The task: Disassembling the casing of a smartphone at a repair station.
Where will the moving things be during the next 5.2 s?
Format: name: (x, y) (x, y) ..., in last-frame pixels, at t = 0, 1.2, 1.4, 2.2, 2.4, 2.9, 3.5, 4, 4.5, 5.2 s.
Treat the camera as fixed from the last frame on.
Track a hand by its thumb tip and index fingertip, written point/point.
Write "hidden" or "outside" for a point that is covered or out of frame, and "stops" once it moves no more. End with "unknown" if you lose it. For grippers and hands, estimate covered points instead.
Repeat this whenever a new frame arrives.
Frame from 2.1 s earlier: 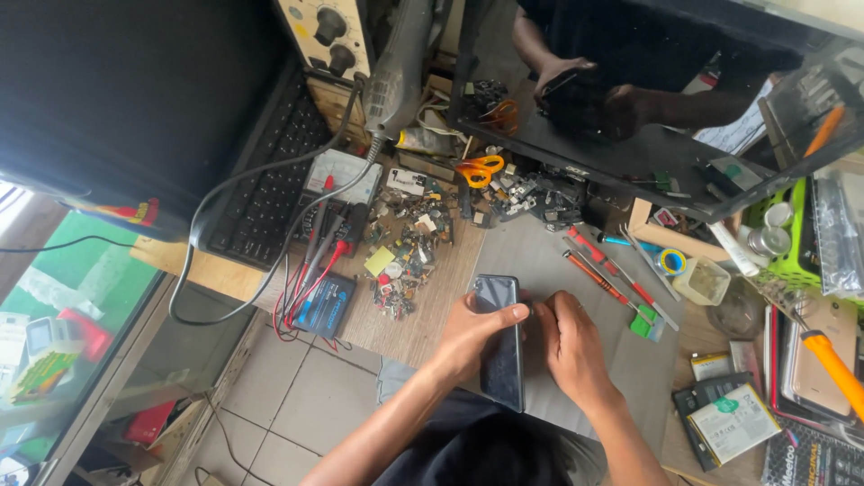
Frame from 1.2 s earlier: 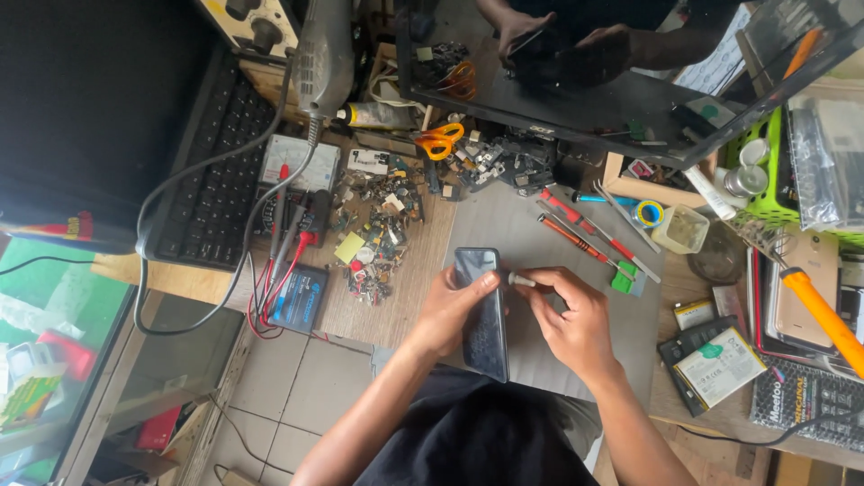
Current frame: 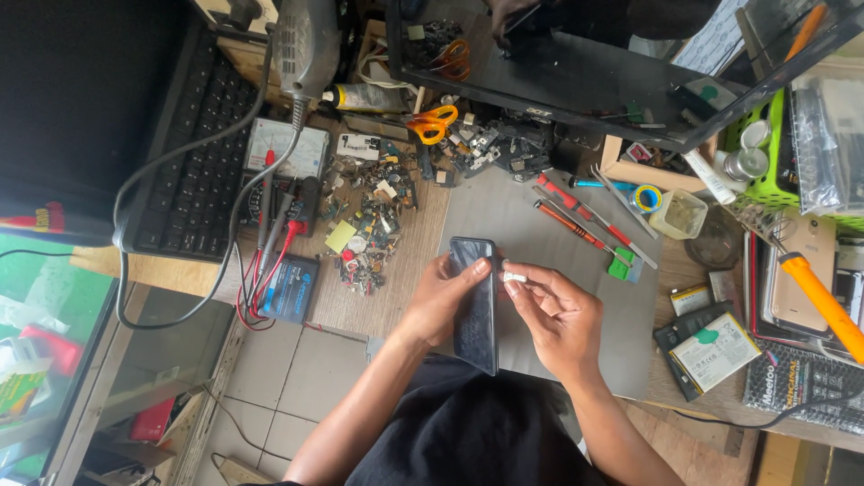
left hand: (497, 255)/(491, 262) (511, 264)/(496, 265) (513, 263)/(495, 266) (517, 265)/(495, 259) (519, 266)/(494, 258) (517, 262)/(490, 253) (485, 261)/(487, 269) stops
right hand: (510, 285)/(506, 267) (518, 289)/(511, 274) (519, 289)/(512, 276) (518, 286)/(514, 278) (518, 285)/(515, 278) (513, 284)/(510, 273) (529, 269)/(527, 256) stops

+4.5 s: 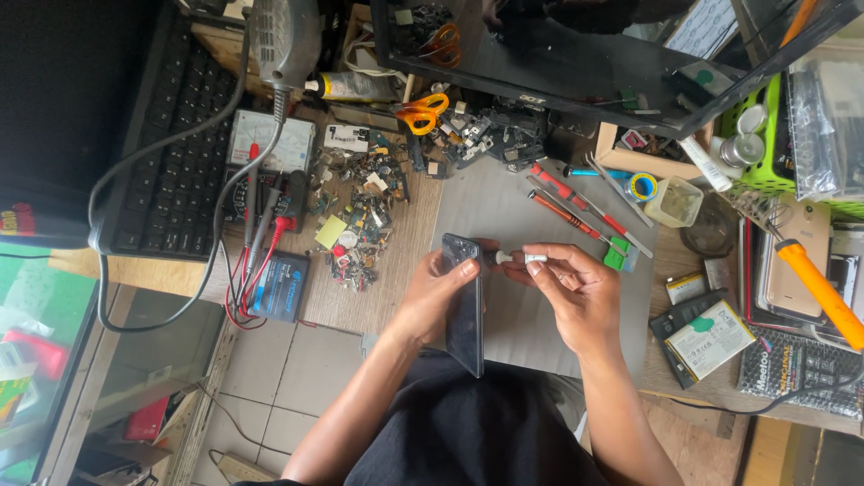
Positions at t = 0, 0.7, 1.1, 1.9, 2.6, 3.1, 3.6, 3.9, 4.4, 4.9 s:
black smartphone: (464, 305) (466, 305) (466, 305) (466, 304) (468, 305) (469, 304) (470, 306) (470, 308) (466, 313) (442, 301)
white-capped ejector pin: (521, 258) (521, 258) (521, 258) (522, 258) (522, 257) (524, 258) (524, 260) (517, 260) (506, 258) (431, 108)
left hand: (486, 254)/(482, 263) (487, 253)/(483, 264) (488, 253)/(482, 263) (488, 251)/(483, 262) (490, 252)/(483, 263) (494, 254)/(487, 263) (504, 260)/(489, 261) (510, 267)/(491, 266) (496, 267)/(481, 267) (419, 244)/(434, 205)
right hand: (529, 264)/(524, 251) (529, 264)/(525, 251) (530, 264)/(525, 251) (530, 264)/(526, 251) (531, 265)/(526, 250) (530, 263)/(526, 249) (537, 269)/(529, 254) (520, 261)/(520, 266) (508, 253)/(521, 264) (451, 113)/(472, 117)

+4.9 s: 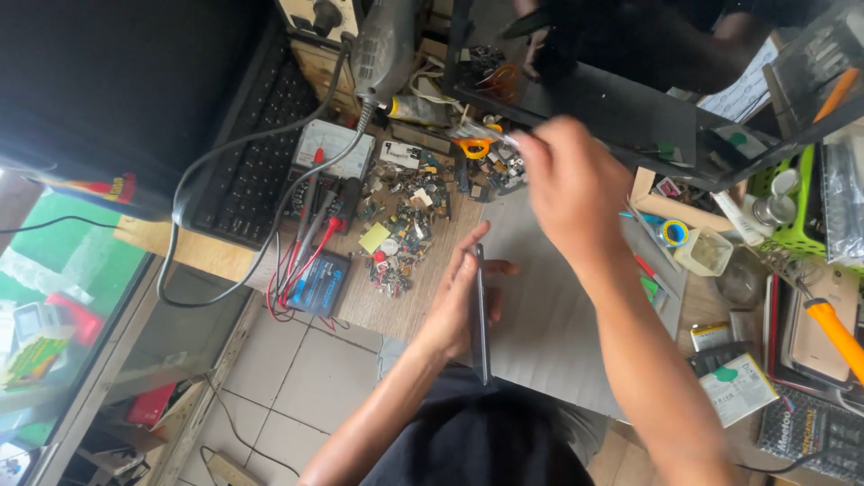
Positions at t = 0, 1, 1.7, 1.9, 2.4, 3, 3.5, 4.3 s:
black smartphone: (481, 313) (487, 312) (483, 312) (497, 312) (521, 314) stops
white-capped ejector pin: (497, 135) hidden (442, 137) stops
silver SIM tray: hidden hidden hidden hidden hidden (566, 280) (580, 289) (580, 290)
left hand: (469, 256)/(482, 223) (480, 252)/(492, 229) (477, 253)/(489, 229) (492, 256)/(490, 230) (540, 277)/(508, 223) (574, 308)/(522, 223) (578, 311)/(529, 226) (574, 312)/(527, 229)
right hand: (516, 141)/(534, 147) (437, 115)/(456, 107) (442, 149)/(462, 128) (518, 258)/(515, 245) (543, 287)/(550, 269) (563, 285)/(565, 270) (573, 288)/(572, 277) (579, 289)/(577, 281)

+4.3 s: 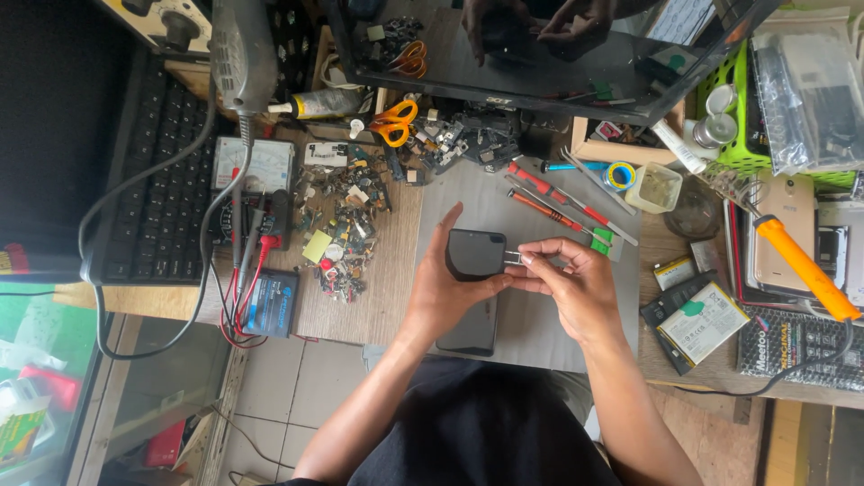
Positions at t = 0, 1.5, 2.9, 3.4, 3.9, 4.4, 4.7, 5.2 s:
black smartphone: (471, 293) (439, 293) (441, 289) (439, 294) (441, 290) (441, 287) (441, 287) (448, 288)
silver SIM tray: (516, 258) (473, 157) (467, 164) (455, 181) (463, 181) stops
orange and black precision screwdriver: hidden (483, 200) (483, 200) (483, 200) (483, 200) (574, 197) (621, 185) (576, 199)
left hand: (514, 281)/(458, 204) (467, 261)/(440, 207) (465, 260)/(445, 211) (467, 261)/(447, 209) (467, 260)/(448, 209) (459, 254)/(448, 211) (462, 253)/(453, 210) (470, 254)/(462, 213)
right hand: (522, 254)/(522, 246) (488, 157)/(484, 147) (473, 167)/(475, 164) (468, 178)/(465, 175) (534, 171)/(538, 168) (575, 207)/(585, 205) (627, 211)/(633, 195) (593, 220)/(587, 207)

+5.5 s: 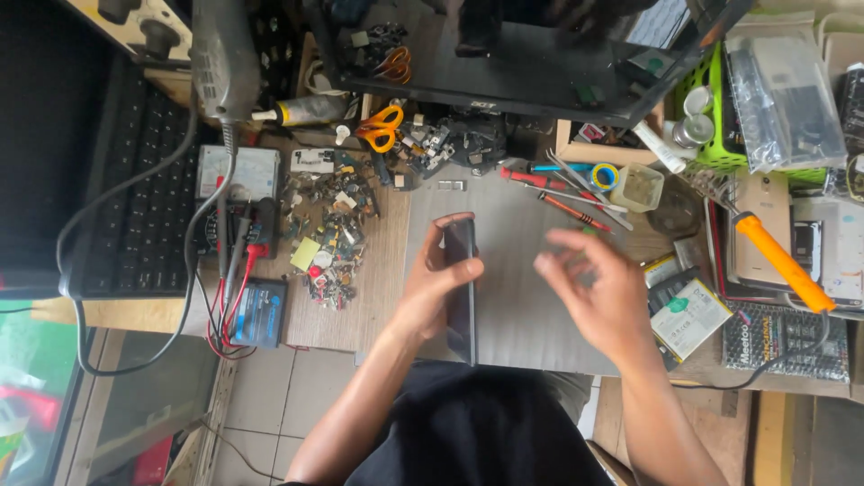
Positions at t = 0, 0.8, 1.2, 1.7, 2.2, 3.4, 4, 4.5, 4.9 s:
black smartphone: (462, 292) (480, 304) (482, 287) (483, 269) (490, 264) (495, 263) (501, 262) (507, 260) (517, 260)
left hand: (480, 260)/(470, 217) (472, 258)/(466, 223) (491, 246)/(463, 201) (501, 228)/(465, 183) (513, 244)/(461, 183) (528, 265)/(467, 187) (534, 275)/(474, 190) (539, 275)/(490, 193) (532, 293)/(508, 183)
right hand: (546, 262)/(551, 238) (515, 280)/(503, 261) (515, 258)/(512, 250) (515, 239)/(513, 236) (524, 248)/(512, 246) (526, 246)/(508, 230) (546, 246)/(523, 227) (550, 252)/(536, 236) (557, 274)/(533, 232)

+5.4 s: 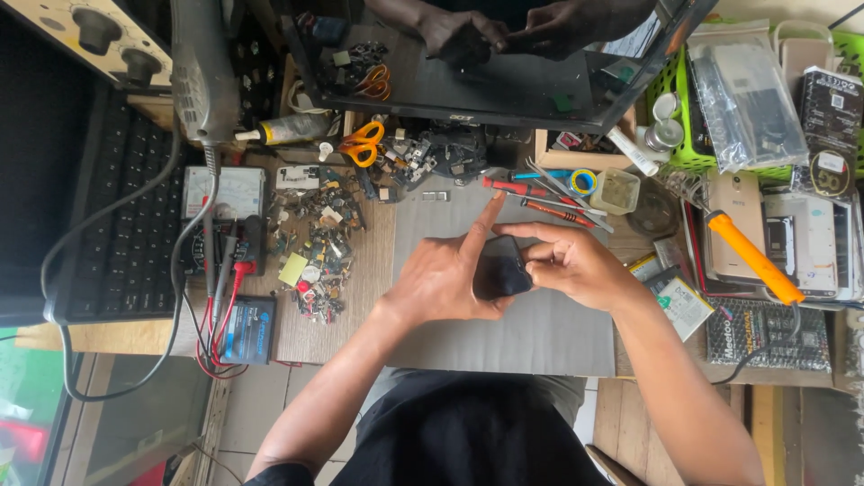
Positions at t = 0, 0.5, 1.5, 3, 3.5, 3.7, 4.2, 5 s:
black smartphone: (497, 270) (503, 278) (513, 289) (472, 251) (474, 256) (476, 258) stops
left hand: (500, 308)/(497, 199) (500, 313)/(515, 208) (511, 321)/(540, 228) (489, 228)/(426, 198) (477, 226)/(434, 201) (481, 226)/(440, 201) (486, 225)/(445, 198) (504, 274)/(459, 204)
right hand: (533, 276)/(503, 228) (534, 270)/(517, 246) (541, 272)/(532, 262) (526, 304)/(516, 278) (522, 303)/(508, 284) (523, 303)/(508, 274) (509, 291)/(493, 248) (504, 271)/(490, 203)

